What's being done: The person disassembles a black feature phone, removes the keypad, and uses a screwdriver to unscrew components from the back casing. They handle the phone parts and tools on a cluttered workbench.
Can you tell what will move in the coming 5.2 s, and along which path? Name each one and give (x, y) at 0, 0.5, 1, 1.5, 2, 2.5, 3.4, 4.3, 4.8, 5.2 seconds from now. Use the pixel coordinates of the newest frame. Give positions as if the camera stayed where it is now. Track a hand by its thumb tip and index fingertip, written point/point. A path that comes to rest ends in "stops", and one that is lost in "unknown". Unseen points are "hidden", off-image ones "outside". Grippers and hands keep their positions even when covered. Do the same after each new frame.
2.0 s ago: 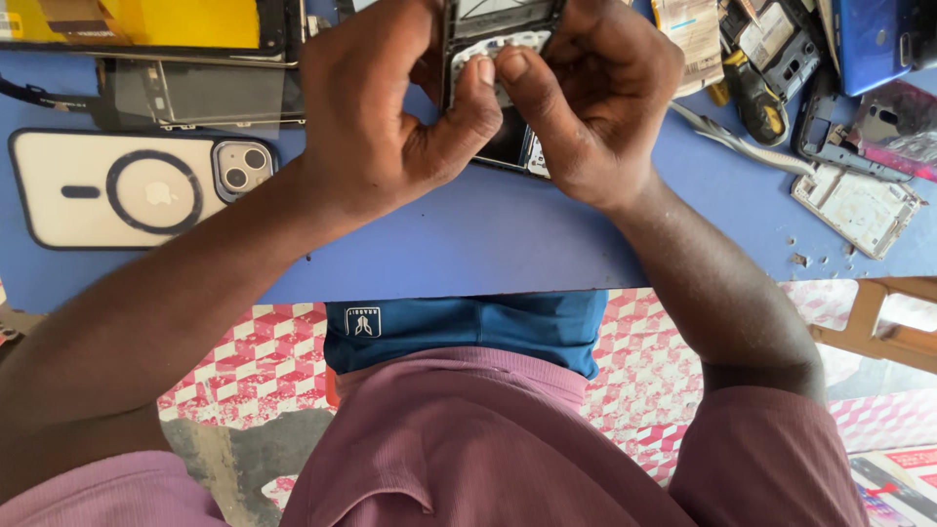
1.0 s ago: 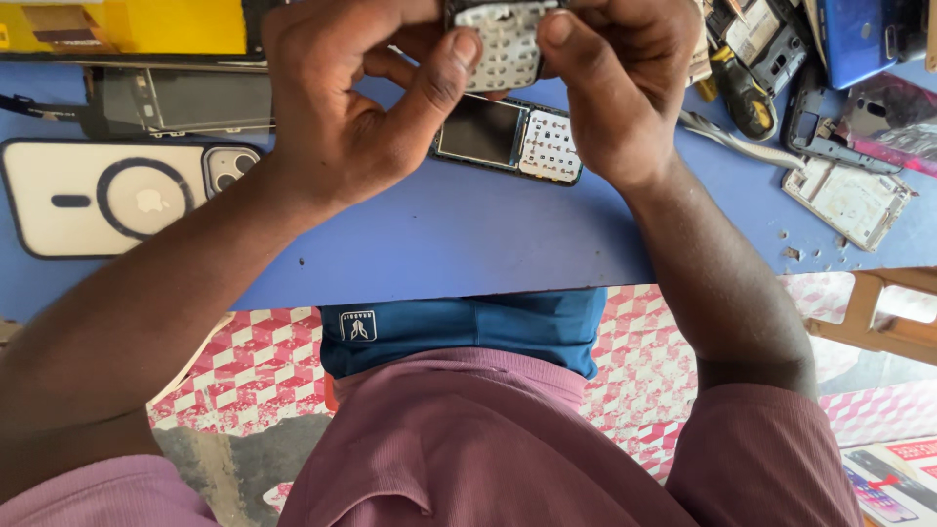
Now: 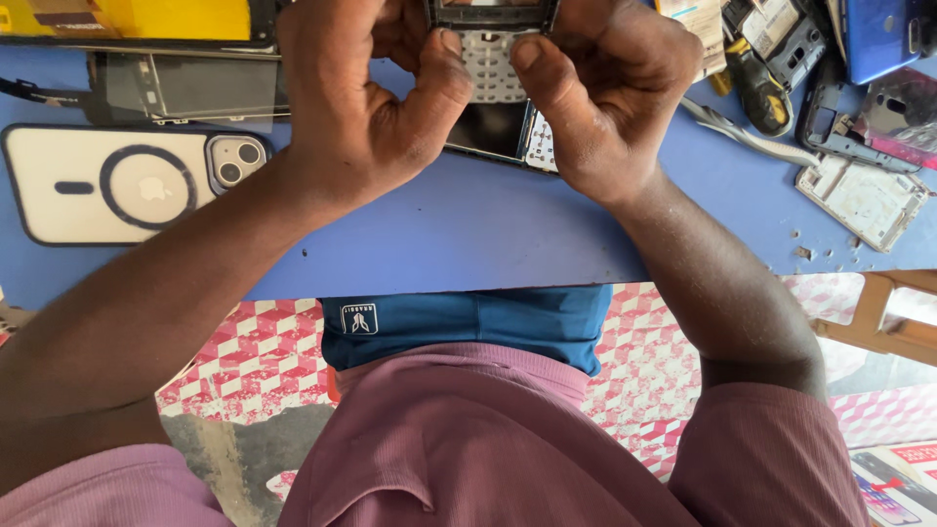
black phone front casing with keypad: (493, 32) (500, 42) (494, 25) (482, 22) (482, 30) (475, 26) (492, 24) (467, 29) (495, 30) (493, 20)
left hand: (452, 35)/(438, 21) (473, 54)/(450, 30) (465, 31)/(434, 6) (465, 38)/(438, 19) (468, 58)/(445, 21) (468, 34)/(450, 19) (462, 28)/(448, 30) (462, 52)/(453, 19) (459, 33)/(464, 24) (470, 42)/(455, 21)
right hand: (529, 45)/(554, 53) (541, 39)/(562, 40) (541, 22)/(556, 6) (512, 44)/(536, 19) (496, 45)/(542, 33) (510, 56)/(525, 28) (549, 19)/(532, 20) (523, 27)/(523, 20) (530, 19)/(518, 9) (522, 32)/(529, 15)

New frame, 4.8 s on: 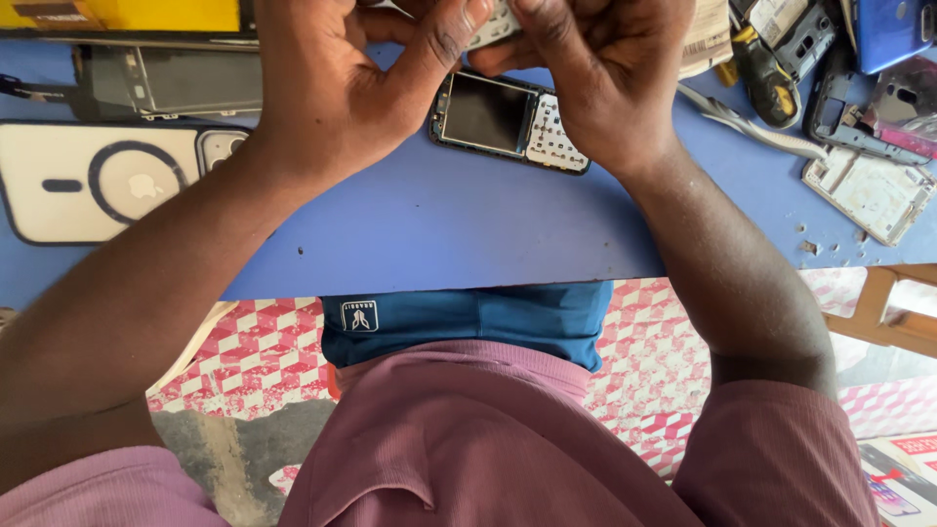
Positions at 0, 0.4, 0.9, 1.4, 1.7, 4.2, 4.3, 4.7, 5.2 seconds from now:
black phone front casing with keypad: (495, 18) (493, 7) (477, 7) (493, 15) (496, 21) (481, 41) (477, 43) (484, 49) (479, 63)
left hand: (458, 20)/(463, 11) (469, 30)/(454, 8) (464, 25)/(447, 6) (474, 42)/(455, 20) (476, 56)/(458, 44) (444, 14)/(468, 12) (447, 24)/(463, 27) (454, 31)/(463, 37) (474, 72)/(466, 39)
right hand: (532, 5)/outside (523, 19)/(531, 1) (536, 2)/(520, 2) (560, 4)/outside outside outside outside outside outside

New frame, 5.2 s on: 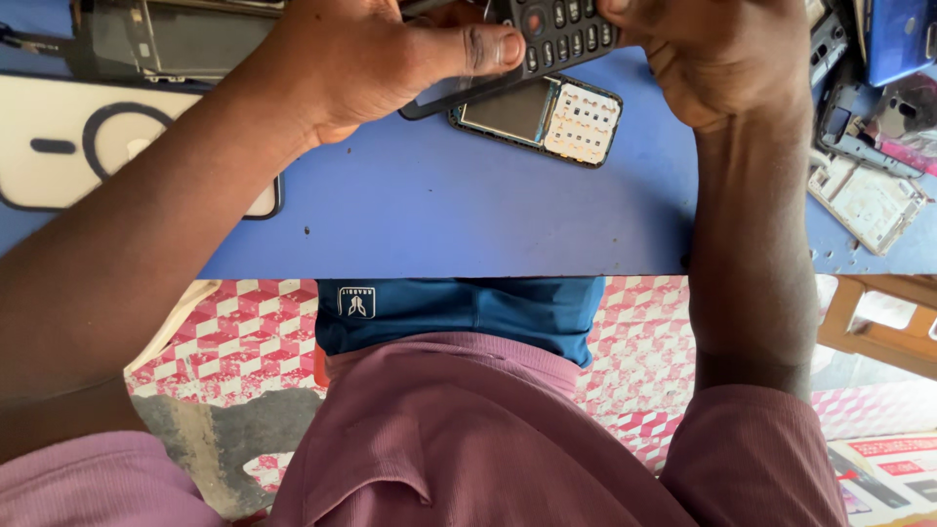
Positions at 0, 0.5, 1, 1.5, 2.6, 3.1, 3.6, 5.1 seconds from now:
black phone front casing with keypad: (512, 47) (504, 56) (515, 73) (549, 94) (543, 124) (552, 131) (565, 30) outside
black feature phone body: (534, 116) (534, 116) (534, 116) (534, 116) (534, 116) (567, 135) (588, 10) outside
left hand: (513, 55)/(505, 21) (503, 72)/(509, 29) (526, 87)/(527, 29) unknown
right hand: outside (612, 23)/(630, 4) (612, 80)/(630, 50) (628, 118)/(617, 53) (606, 146)/(607, 100) (608, 157)/(597, 101) (616, 90)/(636, 26) outside

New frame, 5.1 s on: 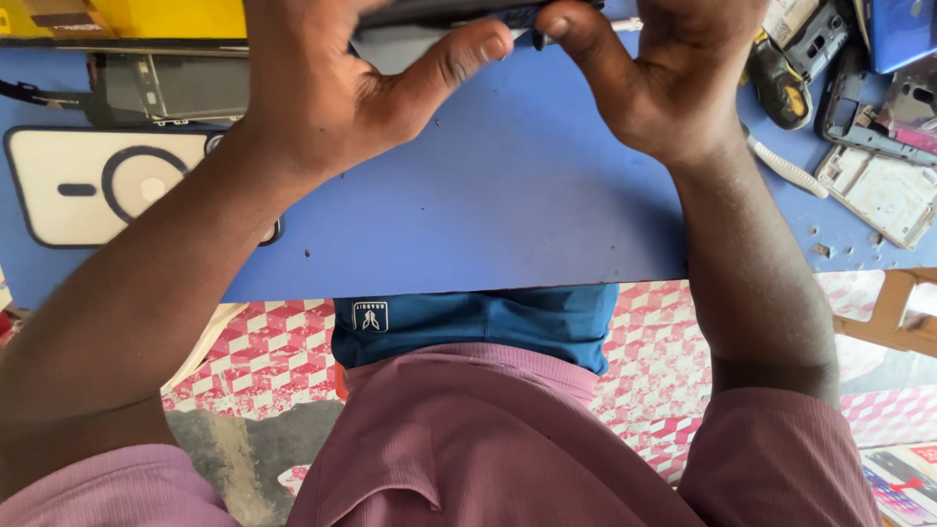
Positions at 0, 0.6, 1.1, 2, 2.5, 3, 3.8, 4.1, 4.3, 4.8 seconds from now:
black phone front casing with keypad: (476, 21) (471, 41) (467, 42) (451, 56) (480, 70) (502, 77) (504, 62) (483, 35) (472, 38) (463, 44)
black feature phone body: (476, 9) (471, 26) (465, 33) (459, 41) (485, 59) (503, 57) (504, 50) (483, 27) (473, 30) (464, 35)
right hand: (563, 18)/(585, 6) (582, 13)/(622, 20) (535, 58)/(554, 29) (520, 94)/(552, 42) (523, 97)/(550, 41) unknown

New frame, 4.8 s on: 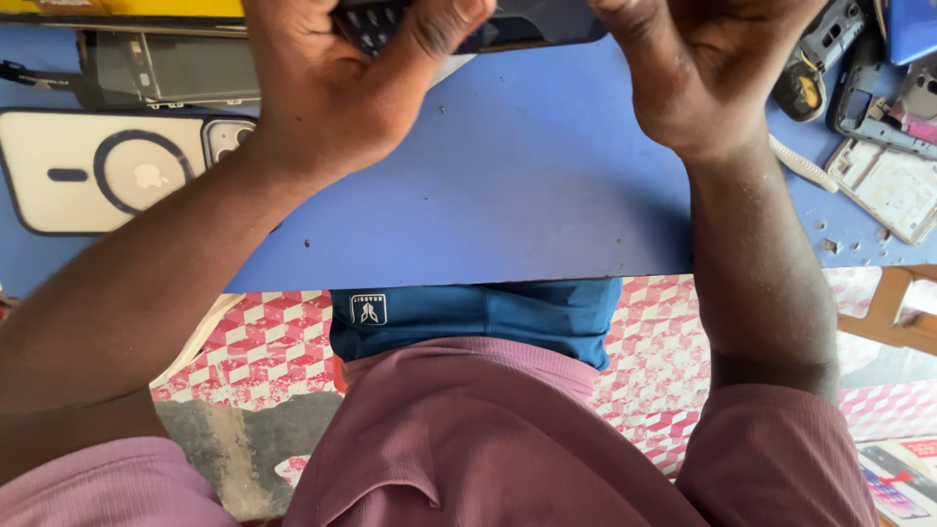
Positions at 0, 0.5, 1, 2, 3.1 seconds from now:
black phone front casing with keypad: (476, 23) (502, 23) hidden hidden hidden
black feature phone body: (476, 15) (518, 5) (514, 42) (547, 123) (522, 132)
left hand: (475, 19)/(465, 35) (462, 8)/(482, 10) (504, 108)/outside (523, 120)/(532, 89) (429, 11)/outside
right hand: outside/(641, 27) outside (605, 64)/outside (622, 118)/(597, 47) (520, 37)/(517, 13)

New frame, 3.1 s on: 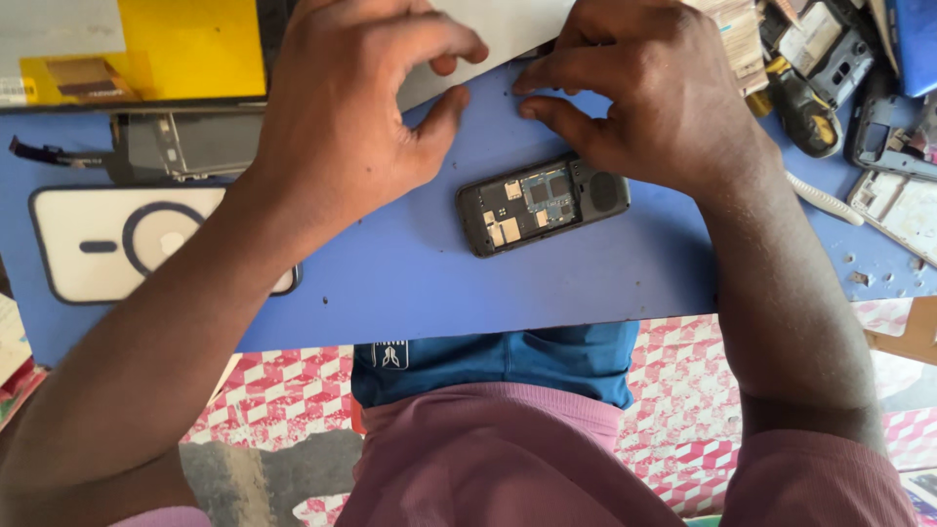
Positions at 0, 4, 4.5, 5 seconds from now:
black feature phone body: (542, 202) (542, 202) (542, 202) (518, 221)
left hand: (446, 95)/(462, 66) (461, 132)/(467, 116) (526, 272)/(509, 209) (512, 282)/(528, 195)

